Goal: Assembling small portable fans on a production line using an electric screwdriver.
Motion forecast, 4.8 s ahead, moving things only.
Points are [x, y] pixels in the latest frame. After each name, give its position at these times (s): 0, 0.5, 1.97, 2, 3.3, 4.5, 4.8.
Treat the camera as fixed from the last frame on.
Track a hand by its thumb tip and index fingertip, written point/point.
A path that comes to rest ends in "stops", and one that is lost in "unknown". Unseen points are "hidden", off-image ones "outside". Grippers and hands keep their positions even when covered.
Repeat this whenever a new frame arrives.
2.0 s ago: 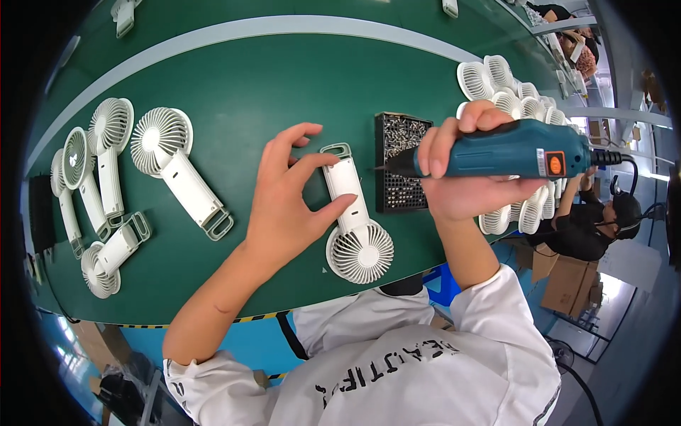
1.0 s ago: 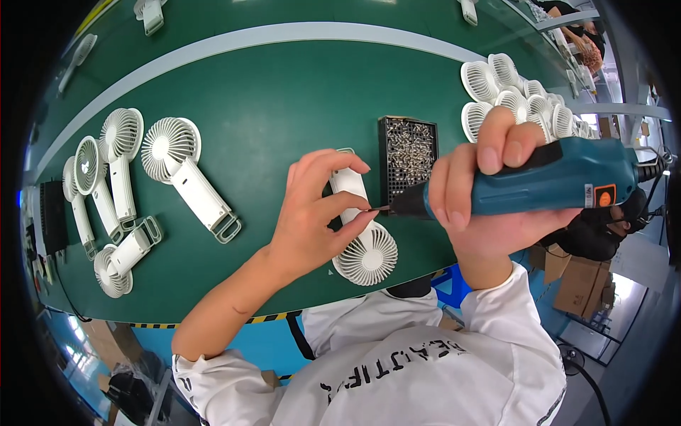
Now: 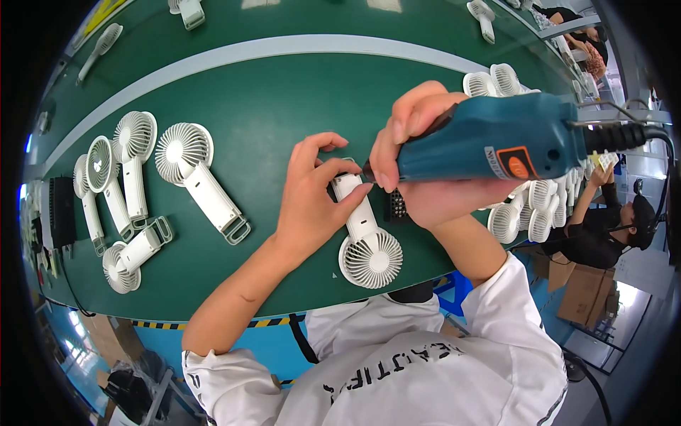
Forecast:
teal electric screwdriver: [484, 141] [545, 183] [566, 225] [565, 222] [524, 163] [519, 170] [507, 156]
white handheld fan: [362, 226] [340, 237] outside outside hidden hidden hidden
white handheld fan: [188, 10] [188, 10] outside outside [365, 217] stops
left hand: [360, 190]/[352, 175] [299, 225]/[325, 197] outside unknown
right hand: [556, 194]/[421, 124] [578, 202]/[548, 165] [577, 243]/[558, 209] [578, 243]/[558, 207] [583, 200]/[540, 137] [587, 186]/[526, 148] [571, 207]/[495, 124]

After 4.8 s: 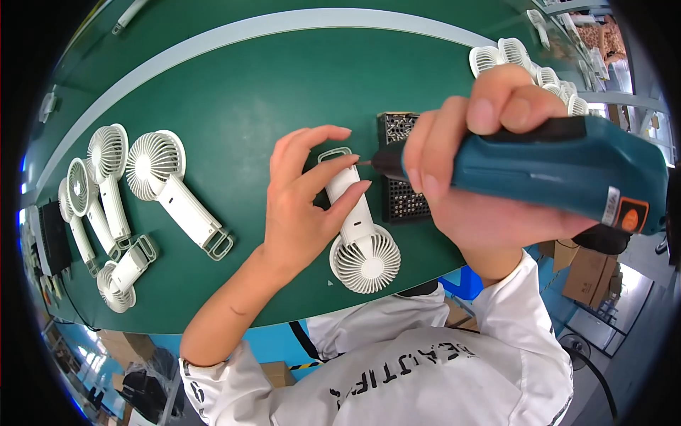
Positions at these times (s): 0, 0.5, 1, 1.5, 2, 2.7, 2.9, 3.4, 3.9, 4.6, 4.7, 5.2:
teal electric screwdriver: [537, 168] [518, 137] [513, 138] [559, 202] [522, 152] [551, 182] [550, 163] [511, 131] [491, 153] [560, 234] [557, 236] [570, 233]
white handheld fan: [355, 226] [356, 226] [355, 224] [356, 225] [355, 225] [356, 228] [356, 228] [353, 229] [350, 233] [378, 38] outside outside
left hand: [355, 187]/[351, 165] [352, 186]/[343, 168] [350, 183]/[340, 163] [363, 206]/[354, 179] [353, 196]/[345, 167] [367, 213]/[353, 208] [363, 214]/[355, 206] [345, 186]/[331, 174] [340, 190]/[327, 177] [265, 89]/[263, 45] [327, 6]/outside [467, 3]/[477, 4]
right hand: [605, 235]/[528, 126] [597, 233]/[457, 95] [592, 197]/[501, 104] [637, 239]/[596, 172] [590, 213]/[507, 114] [626, 207]/[565, 150] [628, 221]/[535, 131] [607, 227]/[449, 91] [601, 246]/[441, 125] [578, 242]/[552, 226] [575, 243]/[549, 229] [587, 236]/[558, 224]

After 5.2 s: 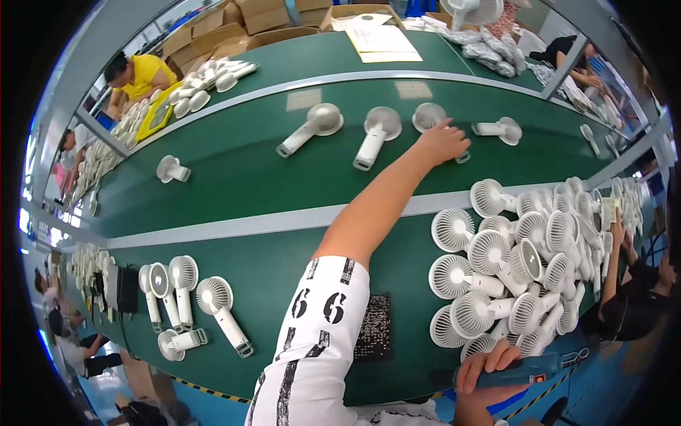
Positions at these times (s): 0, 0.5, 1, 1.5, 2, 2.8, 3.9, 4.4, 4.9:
teal electric screwdriver: [511, 373] [502, 374] [478, 388] [469, 394] [418, 313] [373, 368] [307, 358] [313, 352] [391, 331]
white handheld fan: [438, 128] [272, 150] [181, 255] [211, 332] [323, 356] [317, 359] [321, 361] stops
white handheld fan: [311, 128] [323, 123] [257, 241] [257, 248] stops
left hand: [450, 147]/[460, 142] [323, 137]/[312, 123] [231, 256]/[225, 232] [230, 324]/[227, 276] [324, 329]/[306, 310] [323, 349]/[313, 337] [322, 339]/[316, 327] stops
right hand: [534, 373]/[497, 366] [533, 370]/[498, 364] [512, 389]/[470, 382] [515, 425]/[469, 391] [468, 351]/[397, 291] [403, 397]/[378, 367] [339, 410]/[289, 341] [345, 401]/[295, 332] [446, 377]/[367, 310]

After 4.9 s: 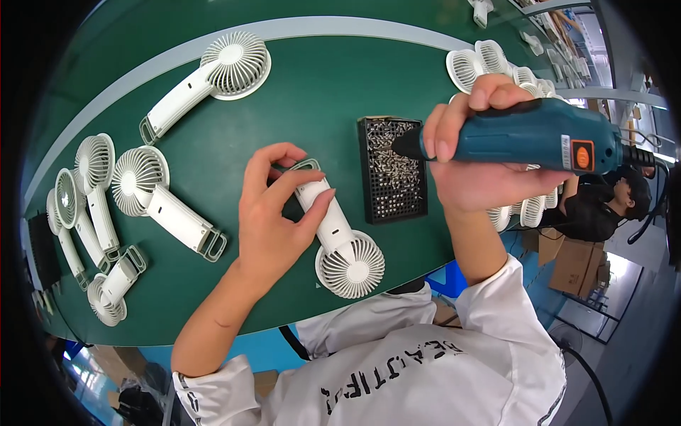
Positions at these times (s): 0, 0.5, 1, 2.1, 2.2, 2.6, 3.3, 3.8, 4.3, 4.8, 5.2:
teal electric screwdriver: [516, 136] [519, 184] [520, 187] [457, 161] [452, 159] [489, 167] [477, 152] [430, 148] [515, 222] [601, 246] [594, 150]
white handheld fan: [336, 232] [336, 237] [336, 237] [331, 235] [329, 234] [326, 239] [326, 240] [316, 246] [354, 254] outside outside
left hand: [323, 195]/[316, 179] [343, 220]/[340, 209] [339, 221]/[337, 212] [327, 196]/[319, 179] [327, 196]/[320, 178] [326, 194]/[318, 180] [329, 197]/[319, 180] [325, 200]/[313, 183] [300, 229]/[338, 213] outside outside
right hand: [576, 198]/[508, 94] [601, 200]/[540, 153] [600, 208]/[540, 167] [565, 260]/[376, 132] [561, 258]/[372, 132] [603, 232]/[454, 92] [575, 236]/[396, 118] [567, 212]/[357, 115] [549, 205]/[485, 224] [612, 249]/[597, 238] [598, 151]/[589, 143]

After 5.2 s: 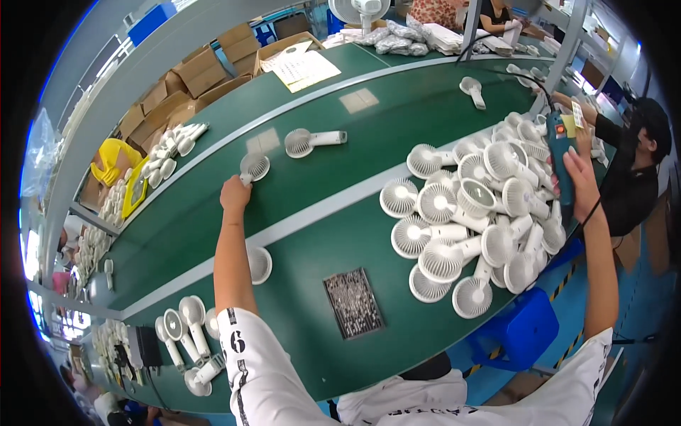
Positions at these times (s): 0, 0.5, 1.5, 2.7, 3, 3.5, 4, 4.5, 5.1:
teal electric screwdriver: [561, 158] [476, 169] [514, 309] [504, 278] [454, 272] [391, 294] [367, 296] [366, 309] [301, 301]
white handheld fan: [250, 173] [261, 164] [261, 164] [261, 164] [261, 164] hidden hidden hidden hidden
white handheld fan: [313, 141] [313, 141] [325, 136] [303, 336] [303, 336] [319, 334] [321, 338] stops
black screw tray: [353, 304] [353, 304] [353, 304] [379, 288] [357, 287] stops
left hand: [250, 185]/[239, 181] [494, 195]/[487, 169] [347, 134]/[351, 121] [382, 310]/[375, 263] [351, 315]/[324, 265] [313, 326]/[305, 295] [319, 332]/[309, 314] [330, 339]/[317, 330] [321, 326]/[310, 316]
right hand: [565, 155]/[554, 155] [528, 161]/[503, 149] [514, 338]/[510, 277] [545, 288]/[519, 232] [507, 305]/[445, 237] [443, 321]/[374, 277] [407, 326]/[346, 278] [387, 317]/[352, 282] [311, 314]/[278, 285]

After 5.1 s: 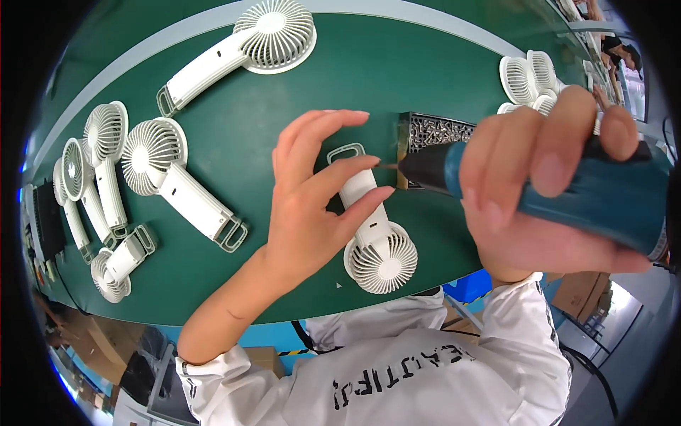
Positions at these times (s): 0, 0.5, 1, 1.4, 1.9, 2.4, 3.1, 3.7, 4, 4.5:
teal electric screwdriver: [559, 186] [534, 174] [569, 180] [580, 197] [571, 218] [574, 210] [577, 198] [532, 178] [588, 205] [584, 257]
white handheld fan: [370, 224] [367, 223] [367, 223] [367, 229] [367, 229] [367, 229] [367, 229] [364, 226] [363, 225] [353, 171]
left hand: [367, 193]/[363, 172] [362, 189]/[353, 165] [358, 188]/[347, 165] [363, 197]/[365, 173] [384, 221]/[373, 210] [381, 224]/[368, 214] [368, 209]/[358, 195] [357, 193]/[335, 172] [353, 192]/[334, 167] [308, 176]/[321, 122]
right hand: [641, 263]/[607, 145] [630, 334]/[570, 61] [621, 263]/[609, 136] [631, 272]/[627, 157] [645, 274]/[630, 170] [647, 262]/[628, 156] [647, 286]/[623, 127] [614, 316]/[471, 70] [649, 290]/[655, 167] [607, 278]/[602, 234]

